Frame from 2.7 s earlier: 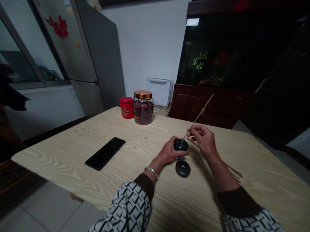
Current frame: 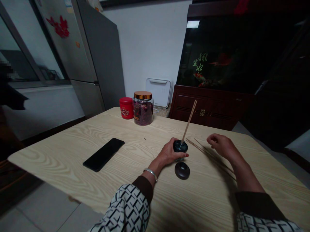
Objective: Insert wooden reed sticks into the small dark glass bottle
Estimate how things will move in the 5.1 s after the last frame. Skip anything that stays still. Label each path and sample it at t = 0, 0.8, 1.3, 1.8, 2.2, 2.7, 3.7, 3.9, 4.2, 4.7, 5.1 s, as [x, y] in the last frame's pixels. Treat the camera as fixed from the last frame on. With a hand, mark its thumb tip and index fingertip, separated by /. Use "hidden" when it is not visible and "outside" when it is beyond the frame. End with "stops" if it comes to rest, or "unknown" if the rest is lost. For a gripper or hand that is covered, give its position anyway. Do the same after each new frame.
wooden reed stick: [213, 157] [213, 132] [215, 119] [212, 118] [191, 123] [186, 119] hidden hidden hidden hidden hidden
wooden reed stick: hidden hidden hidden hidden hidden [208, 155] [219, 119] [214, 119] [197, 122] [189, 123] [189, 123]
right hand: [207, 141]/[207, 143] [216, 135]/[216, 136] [208, 123]/[210, 121] [202, 125]/[204, 123] [185, 135]/[185, 136] [207, 151]/[208, 151] [216, 120]/[220, 119] [209, 121]/[213, 120] [193, 128]/[194, 127] [204, 150]/[205, 151] [206, 155]/[206, 156]

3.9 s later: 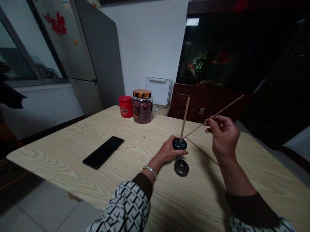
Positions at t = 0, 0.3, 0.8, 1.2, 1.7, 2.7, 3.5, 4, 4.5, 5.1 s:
wooden reed stick: [214, 117] [197, 120] [188, 121] [188, 121] [188, 121] hidden hidden hidden hidden hidden
wooden reed stick: hidden hidden hidden [206, 155] [211, 140] [188, 121] hidden hidden hidden hidden
wooden reed stick: hidden hidden hidden hidden [209, 160] hidden [206, 155] [217, 115] [206, 114] hidden
right hand: [209, 119]/[212, 118] [192, 126]/[194, 125] [204, 148]/[204, 149] [205, 153]/[205, 153] [209, 136]/[210, 136] [185, 131]/[187, 131] [206, 154]/[207, 154] [213, 120]/[213, 122] [199, 123]/[200, 124] [180, 143]/[181, 137]

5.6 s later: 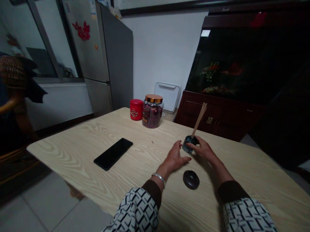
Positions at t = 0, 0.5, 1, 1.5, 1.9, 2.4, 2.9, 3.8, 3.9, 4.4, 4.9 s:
small dark glass bottle: [189, 144] [197, 147] [197, 147] [197, 147] [191, 145] [189, 155] stops
round dark lid: [191, 180] [191, 180] [191, 180] [191, 180] [191, 180] [191, 180] [191, 180] [202, 178] [210, 160] [194, 144] [193, 145]
bundle of wooden reed sticks: [199, 119] [206, 119] [206, 119] [206, 119] [200, 120] [203, 128] [211, 145] [224, 175] stops
right hand: [188, 144]/[190, 137] [228, 147]/[227, 133] outside/[304, 92] [274, 144]/[262, 115] [193, 142]/[196, 135] [191, 146]/[189, 143] unknown

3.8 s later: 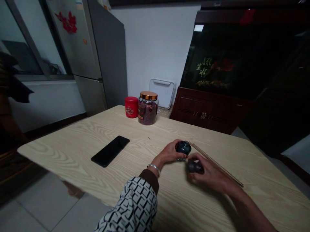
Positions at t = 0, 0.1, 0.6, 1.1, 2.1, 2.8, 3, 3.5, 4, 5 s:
small dark glass bottle: [183, 149] [183, 149] [182, 149] [182, 149] [182, 149] [181, 148] [182, 149] [182, 149] [181, 148] [192, 154]
round dark lid: [195, 167] [202, 150] [187, 138] [187, 138] [188, 140] [186, 140] [187, 139] [187, 139] [186, 139] [195, 141]
left hand: [188, 158]/[185, 143] [187, 158]/[185, 143] [188, 157]/[185, 142] [187, 157]/[185, 142] [188, 157]/[186, 142] [188, 157]/[186, 142] [188, 157]/[186, 142] [188, 157]/[186, 142] [188, 156]/[186, 142] [196, 115]/[181, 130]
right hand: [190, 171]/[188, 158] [198, 155]/[197, 143] [187, 140]/[192, 137] [186, 141]/[185, 134] [189, 144]/[185, 131] [187, 145]/[185, 126] [188, 141]/[189, 127] [195, 132]/[195, 128] [184, 142]/[186, 134] [252, 120]/[239, 142]

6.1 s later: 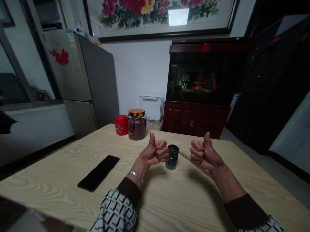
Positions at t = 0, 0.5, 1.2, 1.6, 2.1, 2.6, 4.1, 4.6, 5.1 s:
round dark lid: [173, 150] [171, 148] [171, 149] [171, 150] [172, 149] [172, 150] [178, 175] [176, 178] [176, 178]
left hand: [154, 131]/[157, 148] [177, 164]/[173, 153] stops
right hand: [205, 131]/[202, 150] [167, 151]/[173, 147] [168, 153]/[170, 144] [168, 154]/[168, 142] [171, 154]/[169, 146] [171, 156]/[165, 142] [176, 179]/[182, 172] [199, 165]/[200, 164] [193, 161]/[194, 164]

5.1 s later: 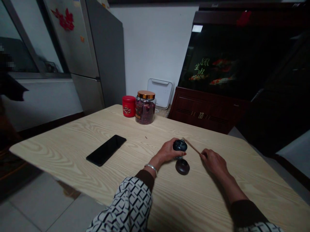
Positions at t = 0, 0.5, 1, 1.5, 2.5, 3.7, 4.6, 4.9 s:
wooden reed stick: [202, 157] [205, 137] [211, 119] [196, 125] [194, 123] stops
wooden reed stick: hidden hidden hidden hidden [204, 149] [204, 120] [194, 123] [194, 123]
right hand: [202, 154]/[202, 156] [206, 141]/[204, 142] [203, 124]/[201, 124] [190, 137]/[187, 140] [201, 146]/[205, 149] [195, 128]/[197, 129] [199, 154]/[199, 154] [199, 154]/[199, 155]

